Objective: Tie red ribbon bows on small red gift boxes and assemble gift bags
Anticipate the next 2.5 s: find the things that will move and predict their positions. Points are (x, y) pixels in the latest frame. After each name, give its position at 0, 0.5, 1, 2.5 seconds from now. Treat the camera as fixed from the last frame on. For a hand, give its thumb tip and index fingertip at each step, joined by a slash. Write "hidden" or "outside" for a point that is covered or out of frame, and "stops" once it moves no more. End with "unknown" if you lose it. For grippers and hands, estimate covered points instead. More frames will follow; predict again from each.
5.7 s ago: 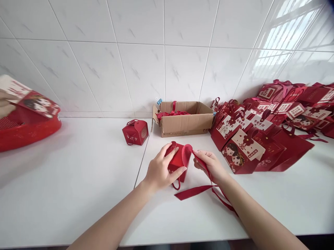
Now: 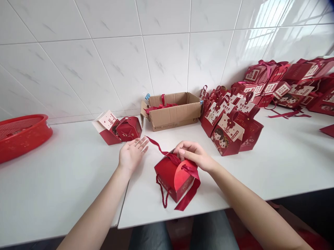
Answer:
small red gift box with cord handles: (175, 176) (179, 174) (179, 171) (169, 157)
red satin ribbon: (183, 165) (189, 172) (185, 170) (169, 141)
left hand: (137, 141)/(138, 141) (166, 167)/(172, 156) (162, 150)/(161, 150) (155, 147)/(158, 147)
right hand: (178, 151)/(177, 157) (177, 155)/(172, 151) (182, 151)/(177, 152) (174, 149)/(177, 147)

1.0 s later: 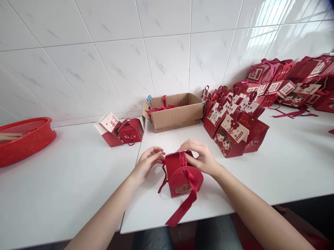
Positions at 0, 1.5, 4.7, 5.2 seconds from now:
small red gift box with cord handles: (182, 174) (171, 159) stops
red satin ribbon: (188, 174) (170, 143) stops
left hand: (163, 153)/(163, 153) (157, 149)/(160, 149) (161, 204)/(153, 218) (157, 175)/(156, 188)
right hand: (184, 154)/(179, 155) (176, 152)/(179, 149) (184, 142)/(189, 160) (184, 143)/(184, 157)

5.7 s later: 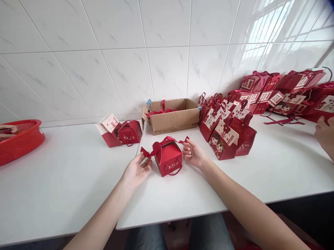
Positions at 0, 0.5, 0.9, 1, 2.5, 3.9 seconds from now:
red satin ribbon: (166, 142) (166, 141) (169, 131) (168, 127) (157, 131) (160, 128)
left hand: (144, 154)/(147, 153) (129, 138)/(129, 138) (146, 103)/(145, 109) (149, 100)/(149, 108) (138, 90)/(139, 98) (144, 99)/(142, 97)
right hand: (186, 139)/(187, 145) (196, 129)/(194, 132) (185, 106)/(190, 110) (181, 102)/(185, 107) (172, 100)/(171, 106) (172, 101)/(171, 106)

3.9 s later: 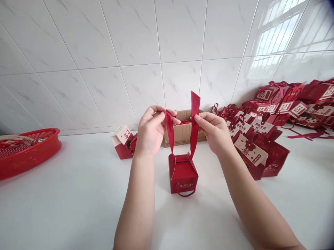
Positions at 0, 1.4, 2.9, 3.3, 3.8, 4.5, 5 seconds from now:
small red gift box with cord handles: (183, 174) (183, 174) (197, 182) (198, 183) (200, 182) (201, 182) (199, 183)
red satin ribbon: (183, 146) (192, 143) (197, 128) (200, 131) (201, 129) (201, 128) (195, 139)
left hand: (166, 115)/(165, 113) (180, 108)/(175, 107) (198, 121)/(193, 119) (202, 123)/(201, 124) (205, 132)/(206, 135) (194, 124)/(192, 130) (202, 119)/(197, 138)
right hand: (196, 117)/(194, 122) (204, 111)/(201, 119) (201, 118)/(195, 132) (207, 115)/(198, 120) (210, 113)/(201, 122) (209, 118)/(204, 126) (203, 139)/(201, 146)

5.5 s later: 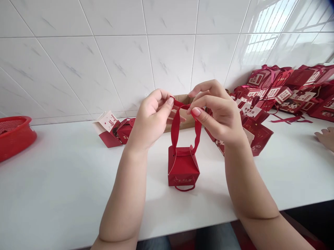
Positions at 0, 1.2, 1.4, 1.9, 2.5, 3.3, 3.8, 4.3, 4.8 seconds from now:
small red gift box with cord handles: (183, 167) (185, 180) (185, 175) (183, 169) (182, 166) (182, 168) (183, 168) (183, 170) (179, 166)
red satin ribbon: (183, 110) (182, 150) (183, 151) (181, 152) (182, 152) (183, 154) (182, 156) (183, 158) (180, 153)
left hand: (178, 98)/(176, 105) (132, 145)/(128, 147) (131, 149)/(128, 151) (128, 156)/(126, 158) (128, 158)/(128, 152) (174, 161)/(168, 159) (174, 163)/(165, 169) (170, 159)/(161, 167) (170, 143)/(160, 153)
right hand: (192, 115)/(191, 119) (241, 149)/(233, 151) (242, 156)/(236, 157) (237, 164)/(232, 165) (246, 167)/(247, 161) (192, 161)/(191, 158) (188, 162)/(187, 161) (197, 158)/(199, 161) (190, 140)/(193, 142)

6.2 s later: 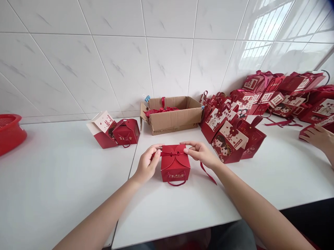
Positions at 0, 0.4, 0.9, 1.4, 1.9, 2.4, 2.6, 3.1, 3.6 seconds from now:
small red gift box with cord handles: (175, 164) (175, 163) (176, 164) (179, 165) (185, 171) stops
red satin ribbon: (174, 153) (174, 154) (175, 155) (178, 156) (182, 158) (184, 157) (183, 155) (186, 155) (186, 154)
left hand: (160, 150)/(159, 159) (157, 150)/(161, 150) (157, 153)/(153, 160) (161, 156)/(159, 162) (167, 160)/(166, 167) (168, 161)/(168, 167) (167, 160)/(167, 164) (191, 146)/(191, 149) (189, 144)/(189, 143)
right hand: (184, 149)/(179, 145) (186, 147)/(183, 138) (187, 150)/(192, 149) (193, 156)/(200, 163) (193, 159)/(191, 165) (190, 150)/(186, 154) (191, 148)/(185, 154) (187, 151)/(188, 153) (186, 152)/(183, 154)

